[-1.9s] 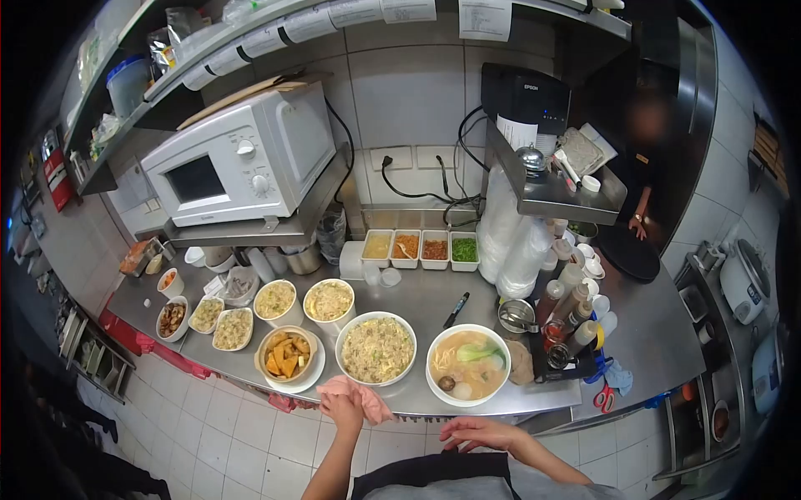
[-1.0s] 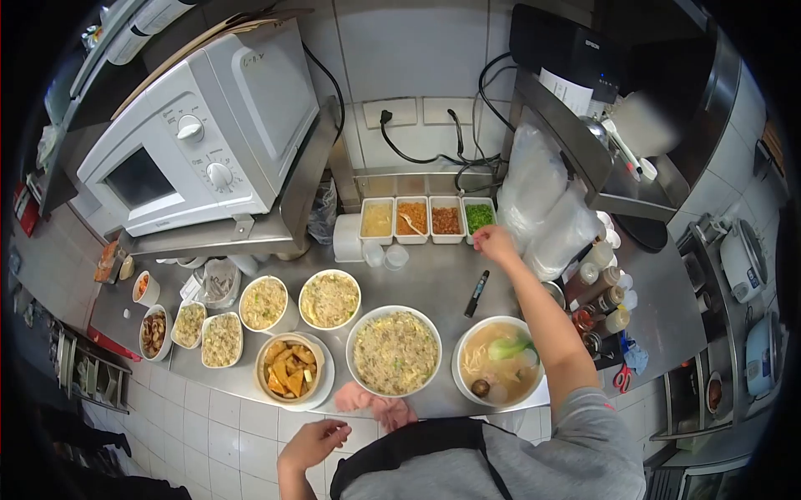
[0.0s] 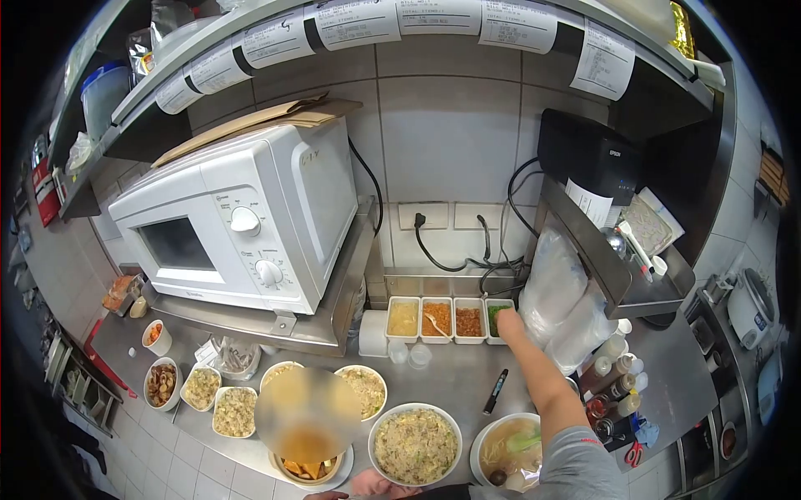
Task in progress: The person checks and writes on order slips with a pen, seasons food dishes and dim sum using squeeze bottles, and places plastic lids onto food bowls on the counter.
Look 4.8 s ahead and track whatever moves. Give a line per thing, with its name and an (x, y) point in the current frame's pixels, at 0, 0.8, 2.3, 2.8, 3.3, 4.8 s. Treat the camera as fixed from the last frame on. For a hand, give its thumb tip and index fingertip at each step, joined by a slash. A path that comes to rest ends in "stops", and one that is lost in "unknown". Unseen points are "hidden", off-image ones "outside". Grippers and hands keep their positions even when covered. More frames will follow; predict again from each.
left hand: outside (375, 499)/(374, 488) (355, 499)/(354, 488) outside outside outside
right hand: (498, 324)/(498, 321) (524, 446)/(520, 441) (469, 319)/(470, 321) (525, 407)/(523, 402) (540, 433)/(539, 431) outside

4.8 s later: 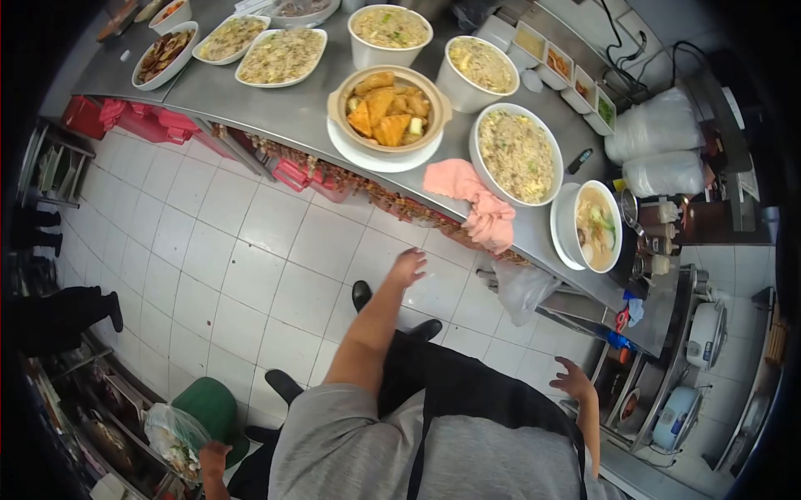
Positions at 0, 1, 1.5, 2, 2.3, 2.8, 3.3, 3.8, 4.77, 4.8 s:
bowl of noodle soup with white underplate: (593, 226) (593, 226) (593, 226) (593, 226) (593, 229) (590, 234) (655, 275) (693, 321) (668, 283) (668, 281)
wooden clothespin: hidden (450, 252) (471, 228) (483, 215) (533, 230) (602, 253) (650, 273) stops
left hand: (418, 253)/(418, 246) (475, 279)/(466, 269) (529, 271)/(516, 263) (543, 235)/(524, 223) (558, 187)/(557, 197) (562, 200)/(563, 208) (645, 228)/(639, 240) (697, 280)/(692, 289) (667, 258)/(663, 262) (668, 257)/(663, 261)
right hand: (553, 382)/(558, 361) (572, 389)/(574, 378) (564, 373)/(566, 360) (609, 295)/(602, 285) (625, 248)/(614, 235) (620, 249)/(606, 235) (671, 294)/(659, 277) (698, 340)/(693, 327) (675, 302)/(670, 298) (674, 301)/(670, 296)

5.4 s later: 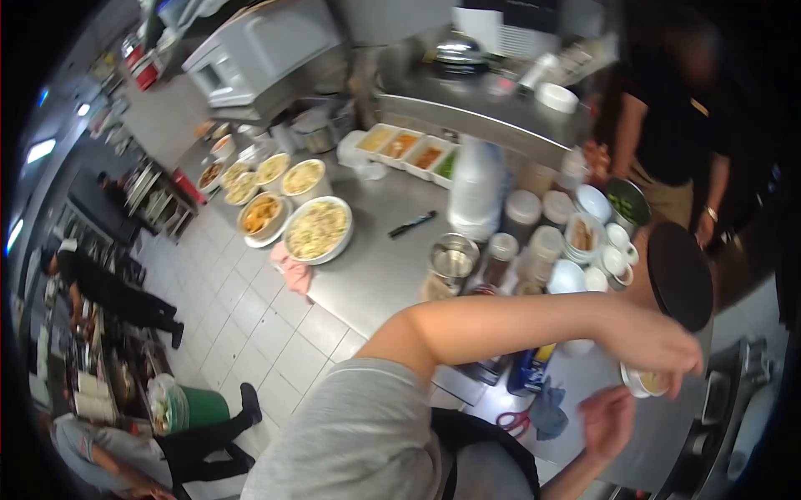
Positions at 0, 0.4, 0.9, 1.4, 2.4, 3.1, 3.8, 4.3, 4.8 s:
pink cleaning cloth: (292, 269) (292, 269) (292, 269) (299, 268) (362, 282) (364, 279) (359, 275) (383, 292) (389, 273)
large round bowl of fried rice: (318, 230) (318, 230) (319, 231) (371, 305) (646, 400) stops
left hand: (691, 365)/(687, 379) (293, 282)/(299, 286) (276, 274)/(276, 262) (292, 276)/(293, 271) (368, 308)/(361, 287) (367, 309)/(361, 286) (255, 274)/(262, 265) (245, 268)/(248, 262) (196, 149)/(197, 156)
right hand: (629, 410)/(618, 384) (342, 302)/(343, 293) (323, 252)/(344, 242) (369, 354)/(384, 319) (601, 443)/(602, 434) (612, 428)/(607, 425) (326, 282)/(338, 255) (367, 269)/(369, 269) (360, 246)/(366, 256)

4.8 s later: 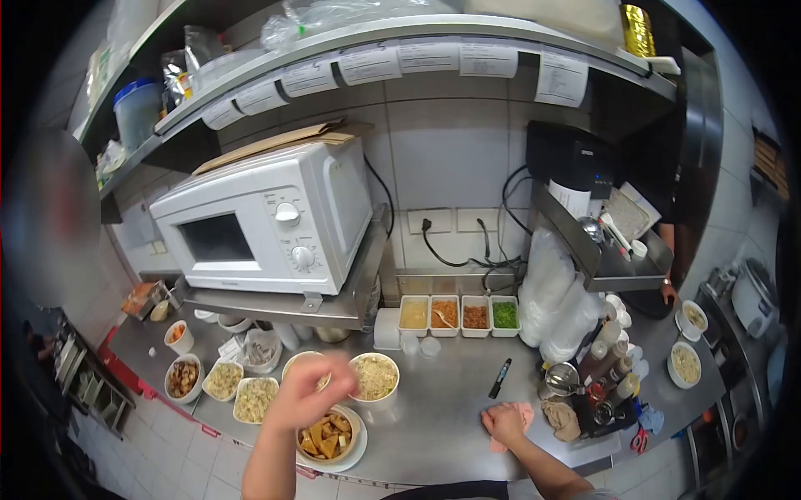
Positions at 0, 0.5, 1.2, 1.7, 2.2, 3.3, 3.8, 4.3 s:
pink cleaning cloth: (514, 422) (525, 426) (529, 413) stops
white paper order slip: (488, 60) (491, 69) (456, 424) (459, 420) (451, 418) (454, 410) (452, 409) hidden
red pen: hidden hidden (616, 243) (612, 242) hidden (472, 418) (472, 423) (462, 429)
left hand: (353, 382)/(347, 392) (475, 62)/(471, 54) (448, 437)/(444, 415) (452, 432)/(447, 414) (440, 425)/(431, 405) (449, 430)/(442, 403) (449, 429)/(440, 402) unknown
right hand: (484, 416)/(493, 421) (496, 418)/(502, 422) (516, 409)/(518, 395) (628, 258)/(639, 259) (724, 263)/(723, 256) (474, 417)/(470, 419) (477, 423)/(474, 426) (467, 430)/(465, 432)

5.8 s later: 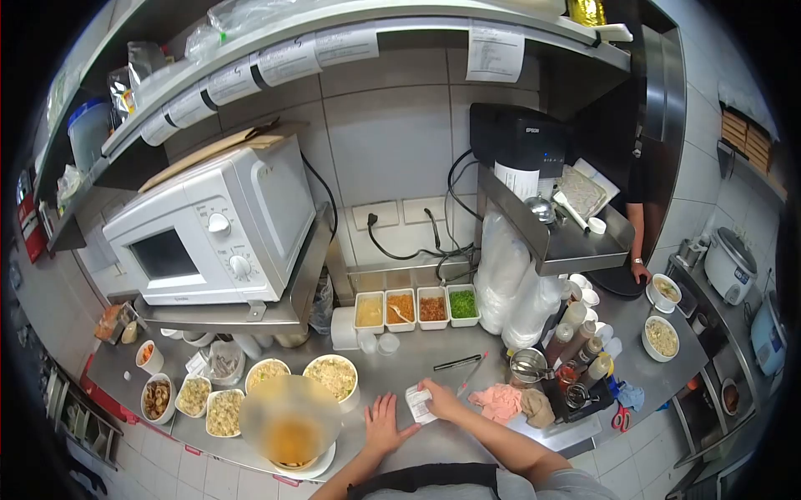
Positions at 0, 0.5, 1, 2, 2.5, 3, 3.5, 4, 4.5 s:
clay pot of tofu with white underplate: (294, 444) (294, 444) (294, 444) (294, 444) (295, 440) (292, 440) (311, 445) (401, 448) (635, 445)
square white dish of fried rice: (225, 414) (225, 414) (225, 414) (226, 412) (228, 419) (228, 430) (224, 436) (283, 445) (496, 457)
white paper order slip: (421, 404) (418, 49) (418, 53) (422, 46) (424, 43) (424, 43) (424, 43) (424, 43) hidden
left hand: (415, 425)/(393, 398) (410, 432)/(414, 425) (394, 456)/(397, 442) (220, 430)/(232, 430) (221, 432)/(226, 426) (219, 446)/(225, 441) (216, 453)/(220, 448) (269, 458)/(270, 444) (475, 483)/(467, 466)
right hand: (424, 398)/(420, 388) (436, 77)/(424, 55) (438, 47)/(432, 24) (384, 447)/(377, 436) (326, 446)/(333, 437) (324, 442)/(325, 429) (345, 452)/(338, 430) (442, 466)/(439, 440) (644, 467)/(648, 449)

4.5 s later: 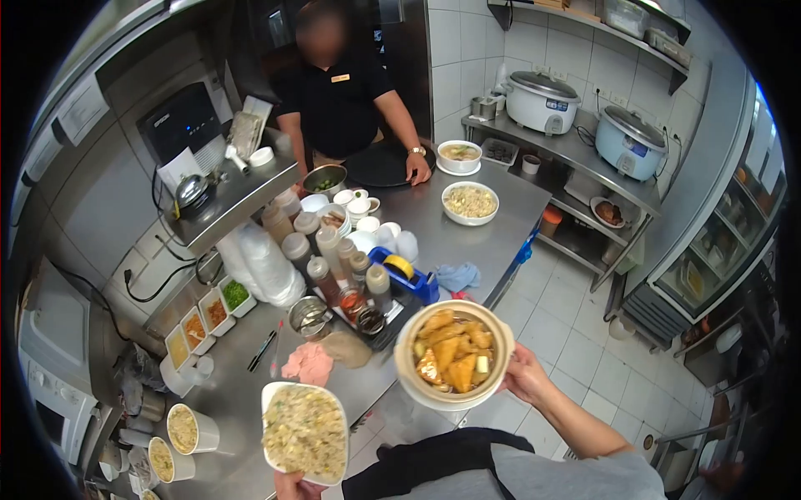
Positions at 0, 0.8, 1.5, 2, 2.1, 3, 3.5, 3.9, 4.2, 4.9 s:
clay pot of tofu with white underplate: (453, 352) (529, 250) (525, 220) (519, 219) (518, 220) (504, 216) (504, 216) (503, 217) (502, 221) (499, 222)
square white dish of fried rice: (304, 431) (474, 261) (483, 244) (481, 236) (481, 236) (462, 236) stops
left hand: (295, 467)/(292, 449) (451, 292)/(444, 276) (477, 268)/(463, 264) (477, 256)/(465, 255) (477, 256)/(465, 255) (468, 257)/(469, 257) (478, 269)/(477, 267) (484, 273)/(486, 272) stops
right hand: (496, 363)/(491, 338) (548, 276)/(547, 264) (543, 236)/(540, 228) (538, 234)/(535, 229) (537, 234)/(535, 229) (498, 169)/(482, 167) (475, 159)/(461, 161) (484, 208)/(479, 205) (484, 212)/(481, 205) (496, 201)/(492, 198)

